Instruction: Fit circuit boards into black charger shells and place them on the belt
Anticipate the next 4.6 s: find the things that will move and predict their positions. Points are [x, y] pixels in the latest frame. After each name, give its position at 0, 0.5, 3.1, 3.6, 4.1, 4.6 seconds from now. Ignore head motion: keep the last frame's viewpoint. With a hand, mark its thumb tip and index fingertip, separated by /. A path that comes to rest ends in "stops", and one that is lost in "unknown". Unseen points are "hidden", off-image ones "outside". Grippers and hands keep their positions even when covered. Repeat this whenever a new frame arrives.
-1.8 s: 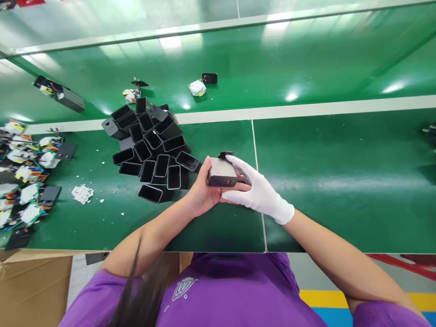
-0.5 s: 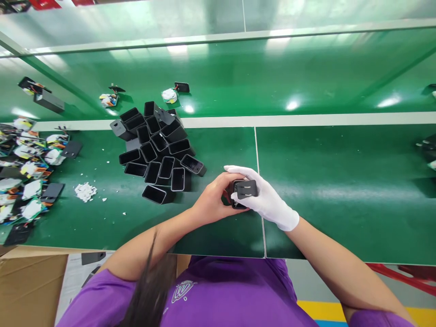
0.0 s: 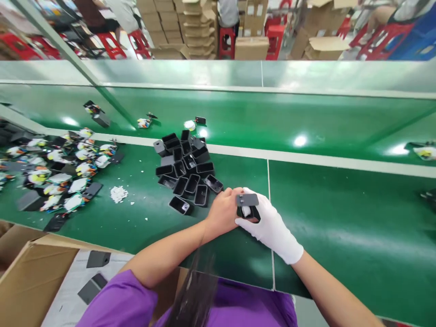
black charger with board fitted: [247, 206] [256, 200] [209, 128] stops
circuit board with black plug cover: [190, 125] [190, 125] [204, 198] [233, 196] [235, 198] [230, 191]
circuit board with black plug cover: [425, 152] [425, 152] [312, 194] [289, 208] [290, 200] [309, 194]
left hand: [251, 216]/[246, 197] [255, 223]/[248, 185] [240, 215]/[235, 197] [235, 183]/[254, 200] [239, 191]/[243, 193] [234, 182]/[237, 183]
right hand: [240, 217]/[242, 190] [249, 202]/[257, 189] [308, 175]/[292, 173] [284, 198]/[275, 186] [278, 200]/[280, 180] [297, 193]/[306, 173]

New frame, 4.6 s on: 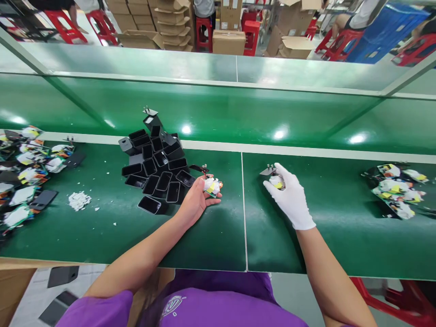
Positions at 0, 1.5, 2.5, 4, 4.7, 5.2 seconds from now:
circuit board with black plug cover: [213, 186] [224, 205] [236, 196] [241, 194] [228, 206] [231, 204]
black charger shell: hidden hidden hidden [216, 197] [217, 210] [214, 209]
black charger shell: [185, 179] [185, 179] [188, 181] [196, 172] stops
left hand: [205, 176]/[211, 177] [223, 205]/[226, 176] [191, 184]/[188, 163] [217, 206]/[220, 185] [222, 217]/[223, 196] [227, 220]/[227, 195]
right hand: [267, 182]/[275, 164] [228, 204]/[223, 196] [243, 191]/[232, 179] [249, 202]/[242, 177] [230, 222]/[229, 191] [228, 216]/[233, 192]

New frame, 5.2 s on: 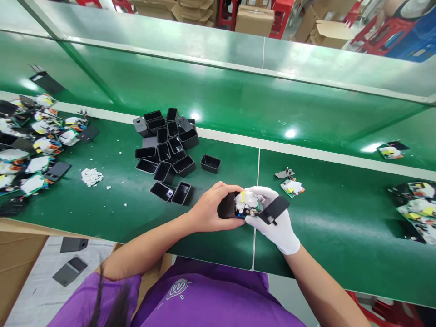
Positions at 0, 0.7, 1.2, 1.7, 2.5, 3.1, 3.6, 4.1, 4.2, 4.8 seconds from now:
circuit board with black plug cover: [247, 203] [248, 223] [254, 200] [257, 213] [249, 214] [249, 214] [250, 218] [262, 213] [260, 213] [271, 205]
black charger shell: [228, 205] [227, 228] [234, 199] [236, 208] [234, 211] [233, 209] [235, 213] [239, 209] stops
left hand: [241, 218]/[243, 193] [238, 207]/[243, 223] [240, 223]/[237, 177] [242, 223]/[245, 195] [240, 225]/[245, 197] [237, 225]/[245, 199] [242, 227]/[247, 200] [246, 232]/[244, 199] [246, 232]/[244, 200] [246, 237]/[243, 207]
right hand: [243, 215]/[250, 190] [242, 243]/[241, 209] [240, 213]/[251, 185] [242, 225]/[254, 196] [236, 231]/[244, 202] [238, 225]/[249, 200] [241, 229]/[249, 201] [246, 224]/[257, 195] [246, 223]/[257, 195] [262, 211]/[271, 191]

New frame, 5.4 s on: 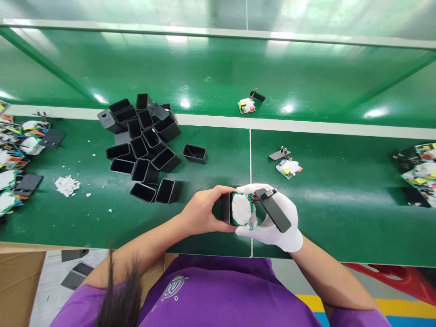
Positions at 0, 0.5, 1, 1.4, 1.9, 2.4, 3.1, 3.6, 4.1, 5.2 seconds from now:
circuit board with black plug cover: [243, 209] [239, 211] [239, 211] [245, 222] [275, 296] [252, 217] [246, 231] [244, 236] [243, 234] [235, 199]
black charger shell: [227, 208] [226, 209] [225, 208] [230, 215] [244, 253] [234, 207] [239, 223] [238, 231] [237, 230] [233, 199]
left hand: [236, 225]/[235, 194] [230, 220]/[234, 192] [232, 219]/[234, 191] [237, 220]/[243, 197] [255, 266]/[276, 238] [247, 230]/[246, 193] [251, 247]/[243, 207] [248, 252]/[248, 208] [245, 250]/[247, 205] [240, 213]/[239, 188]
right hand: [231, 223]/[239, 191] [228, 225]/[233, 193] [229, 231]/[233, 191] [235, 236]/[242, 204] [265, 303]/[285, 279] [243, 231]/[253, 200] [249, 226]/[246, 214] [245, 219]/[249, 216] [245, 215]/[252, 215] [225, 214]/[224, 172]

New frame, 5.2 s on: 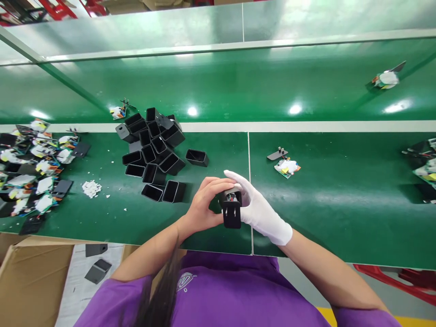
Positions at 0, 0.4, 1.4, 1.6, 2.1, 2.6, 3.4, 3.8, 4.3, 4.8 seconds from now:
circuit board with black plug cover: [232, 197] [230, 190] hidden hidden hidden [220, 186] [227, 191] [225, 187] [217, 193] [186, 86]
black charger shell: [230, 197] [228, 190] [202, 174] [201, 176] [204, 185] [220, 180] [227, 186] [225, 186] [218, 194] [189, 93]
left hand: [238, 210]/[234, 186] [228, 202]/[232, 173] [200, 167]/[219, 166] [202, 174]/[216, 173] [207, 184]/[221, 189] unknown
right hand: [223, 211]/[222, 173] [225, 197]/[227, 166] [221, 204]/[230, 165] [225, 201]/[231, 171] [221, 205]/[220, 178] [221, 193]/[225, 164] [226, 188]/[225, 163] [226, 186]/[222, 166] [222, 194]/[223, 169] [215, 106]/[222, 91]

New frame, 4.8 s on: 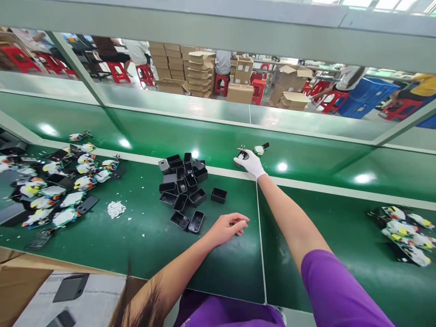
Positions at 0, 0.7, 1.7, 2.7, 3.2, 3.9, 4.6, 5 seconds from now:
circuit board with black plug cover: [244, 155] [201, 151] stops
black charger shell: [243, 158] [202, 154] stops
black charger shell: [219, 195] [219, 195] [219, 195] [240, 211] [244, 228] [247, 239] [239, 225] [240, 224]
circuit board with black plug cover: [259, 150] [259, 150] [230, 143] [290, 225] [289, 207] [283, 204] [278, 200] [279, 203]
left hand: [247, 221]/[249, 223] [248, 225]/[251, 228] [240, 218]/[246, 218] [239, 219]/[245, 197] [243, 238]/[254, 212] [245, 252]/[256, 215] [244, 237]/[246, 214] [246, 236]/[244, 212]
right hand: [235, 159]/[240, 151] [273, 202]/[275, 195] [225, 144]/[226, 140] [266, 203]/[255, 211] [262, 229]/[259, 199] [265, 251]/[259, 202] [264, 219]/[264, 204] [268, 219]/[264, 203]

